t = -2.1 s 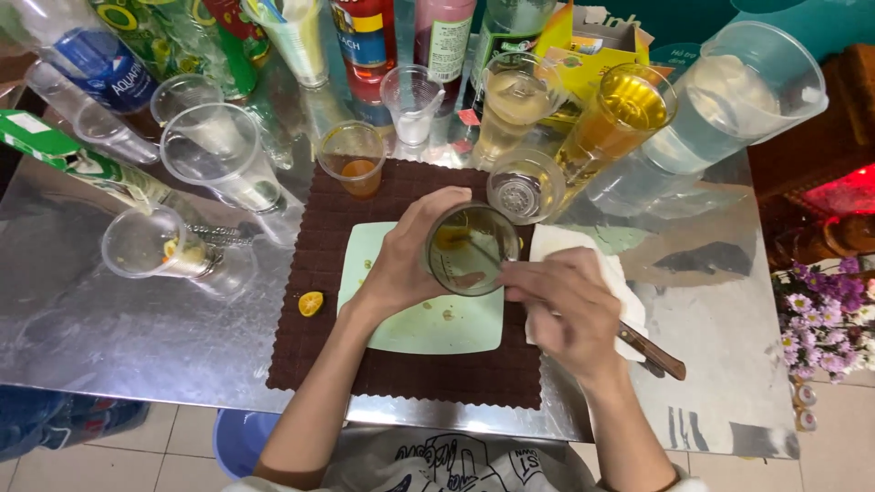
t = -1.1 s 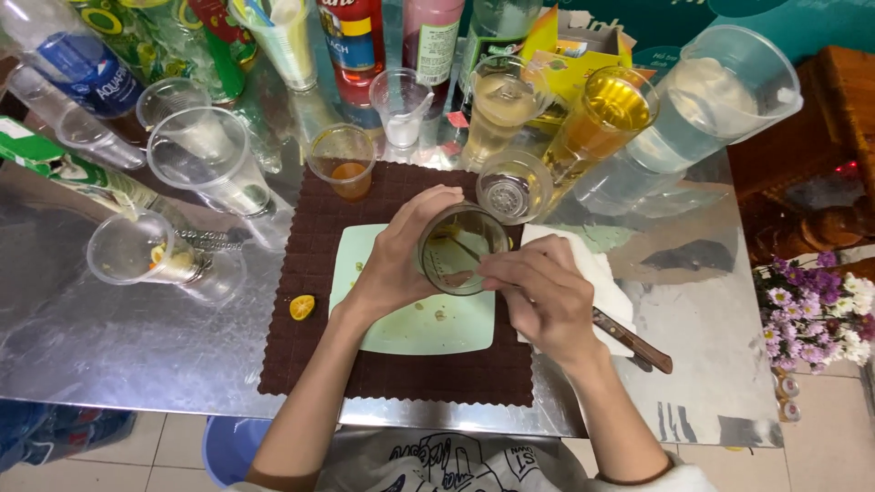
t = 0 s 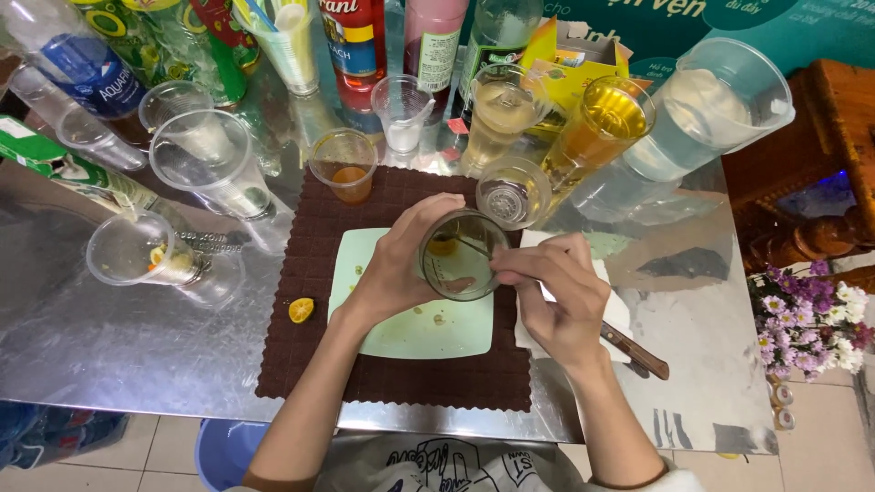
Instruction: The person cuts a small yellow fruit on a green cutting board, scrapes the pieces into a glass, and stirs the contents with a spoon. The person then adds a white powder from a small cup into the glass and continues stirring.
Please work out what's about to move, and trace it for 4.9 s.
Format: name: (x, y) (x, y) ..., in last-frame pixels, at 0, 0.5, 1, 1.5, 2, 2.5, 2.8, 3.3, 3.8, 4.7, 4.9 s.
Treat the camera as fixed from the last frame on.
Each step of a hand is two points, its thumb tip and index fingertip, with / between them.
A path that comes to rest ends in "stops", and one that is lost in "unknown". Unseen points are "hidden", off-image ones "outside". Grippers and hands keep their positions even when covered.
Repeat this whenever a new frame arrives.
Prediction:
metal spoon: (479, 250) (475, 259) (461, 259) (466, 254) (481, 257) (472, 253) (468, 251) (466, 251) (466, 252) (458, 252) (459, 249)
left hand: (477, 281)/(465, 205) (476, 280)/(466, 203) (473, 278)/(454, 199) (477, 271)/(442, 198) (474, 274)/(438, 200) (474, 285)/(447, 200) stops
right hand: (505, 260)/(495, 275) (500, 279)/(491, 293) (482, 285)/(466, 295) (473, 282)/(467, 281) (496, 280)/(484, 285) (499, 276)/(482, 289) (492, 279)/(482, 291) (494, 282)/(482, 290) (496, 282)/(480, 292) (487, 285)/(471, 295) (486, 273)/(468, 292)

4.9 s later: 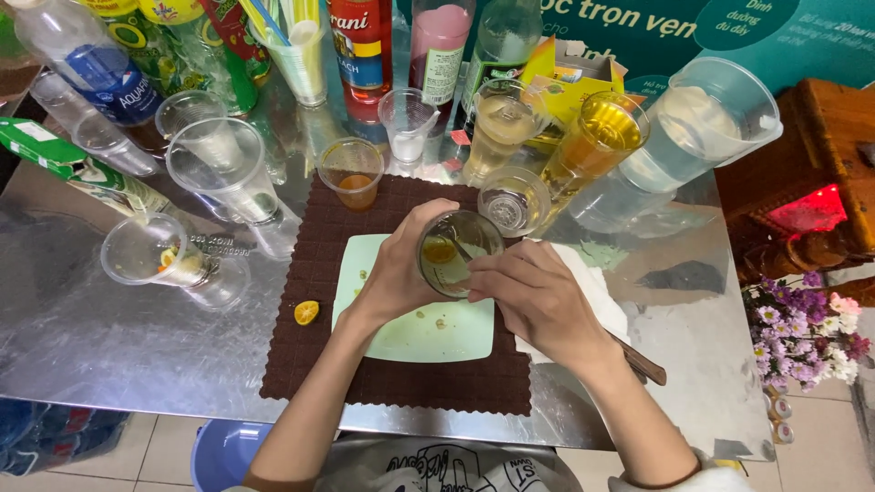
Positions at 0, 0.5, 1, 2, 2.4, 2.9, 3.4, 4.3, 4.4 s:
metal spoon: (462, 251) (478, 247) (469, 249) (485, 252) (480, 251) (472, 255) (468, 257) (481, 255) (485, 256)
right hand: (489, 274)/(471, 292) (501, 273)/(475, 286) (494, 268)/(475, 283) (497, 267)/(488, 271) (493, 277)/(477, 285) (503, 274)/(483, 297) (501, 281)/(480, 304) (493, 273)/(481, 278) (496, 282)/(484, 289)

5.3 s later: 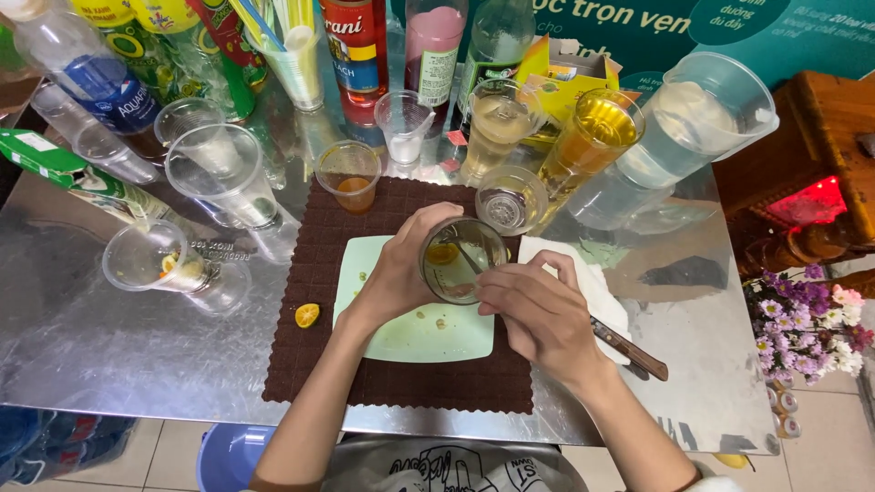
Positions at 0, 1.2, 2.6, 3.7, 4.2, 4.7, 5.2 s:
metal spoon: (469, 260) (468, 261) (472, 259) (486, 255) (489, 255) (482, 256) (485, 261)
right hand: (498, 294)/(476, 306) (481, 281)/(476, 282) (497, 298)/(475, 299) (520, 260)/(509, 265) (516, 255)/(508, 261) (502, 258)/(498, 265) (506, 266)/(501, 273)

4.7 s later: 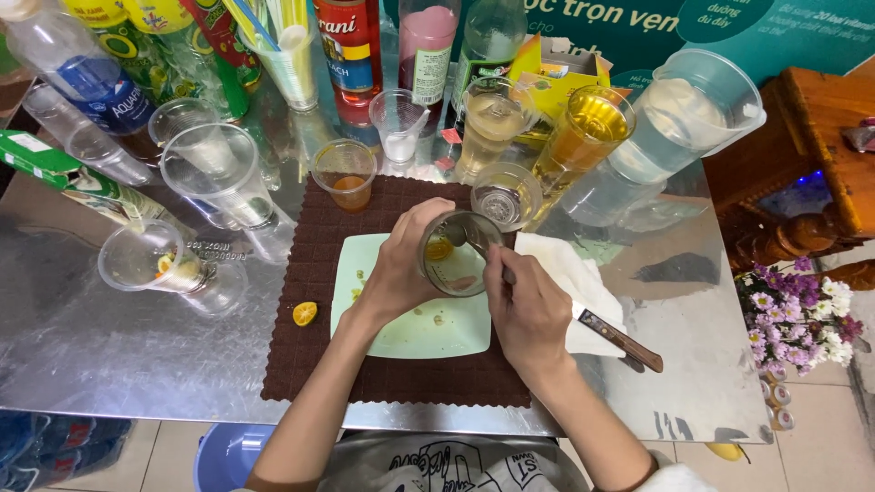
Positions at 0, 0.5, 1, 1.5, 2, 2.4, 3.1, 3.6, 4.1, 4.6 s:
metal spoon: (480, 250) (483, 255) (479, 254) (471, 253) (480, 257) (480, 258) (475, 256) (468, 257) (485, 260) (476, 269)
right hand: (500, 251)/(496, 258) (503, 259)/(499, 267) (500, 258)/(493, 266) (484, 262)/(483, 273) (502, 263)/(497, 273) (500, 264)/(496, 273) (489, 261)/(487, 270) (482, 266)/(478, 270) (500, 289)/(488, 289) (498, 295)/(488, 301)

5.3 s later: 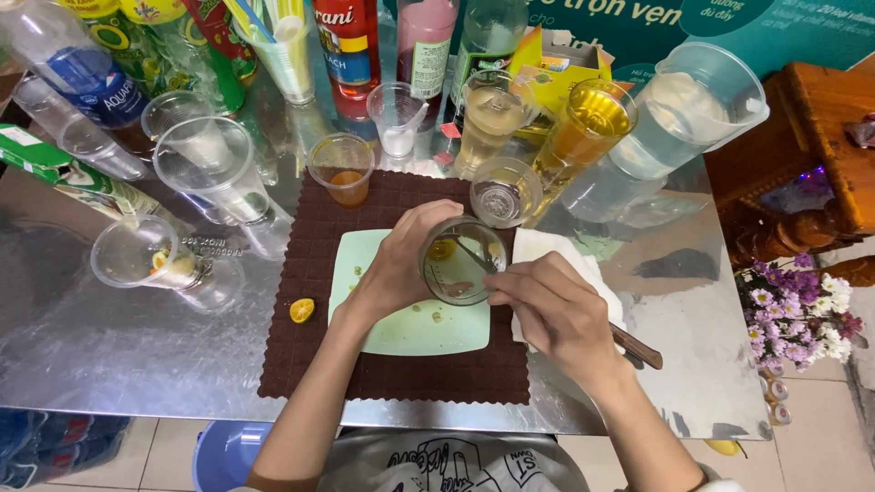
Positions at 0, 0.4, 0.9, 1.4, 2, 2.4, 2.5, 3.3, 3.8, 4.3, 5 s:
metal spoon: (477, 260) (473, 265) (474, 272) (485, 260) (472, 260) (471, 275) (470, 276) (475, 270) (468, 270) (478, 259) (474, 281)
right hand: (497, 284)/(484, 285) (496, 285)/(483, 289) (502, 299)/(491, 305) (509, 284)/(492, 288) (489, 286)/(482, 289) (491, 311)/(483, 306) (490, 312)/(482, 306) (491, 283)/(483, 285) (480, 280)/(475, 286) (508, 292)/(486, 294) (504, 324)/(490, 322)

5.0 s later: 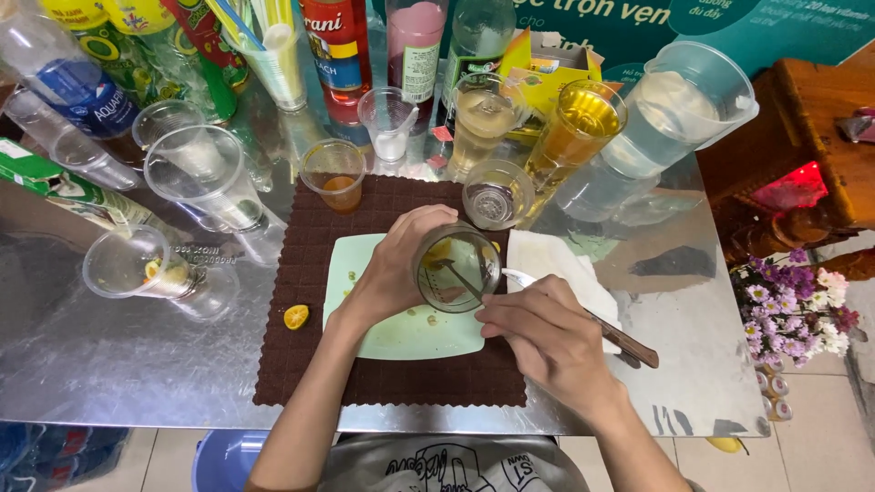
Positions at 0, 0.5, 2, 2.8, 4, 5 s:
clear drinking glass: (454, 265) (454, 264) (385, 232) (399, 228) (387, 208) (445, 271)
metal spoon: (466, 283) (469, 276) (385, 198) (360, 216) (373, 166) (452, 273)
white plastic spoon: (401, 126) (401, 126) (401, 126) (400, 115) (478, 139) (383, 122)
left hand: (465, 285)/(456, 222) (467, 293)/(453, 219) (420, 265)/(362, 193) (433, 259)/(378, 202) (427, 232)/(361, 184) (469, 304)/(443, 226)
right hand: (496, 325)/(483, 324) (512, 302)/(488, 305) (418, 128)/(428, 100) (417, 99)/(411, 101) (544, 151)/(531, 157) (477, 294)/(463, 285)

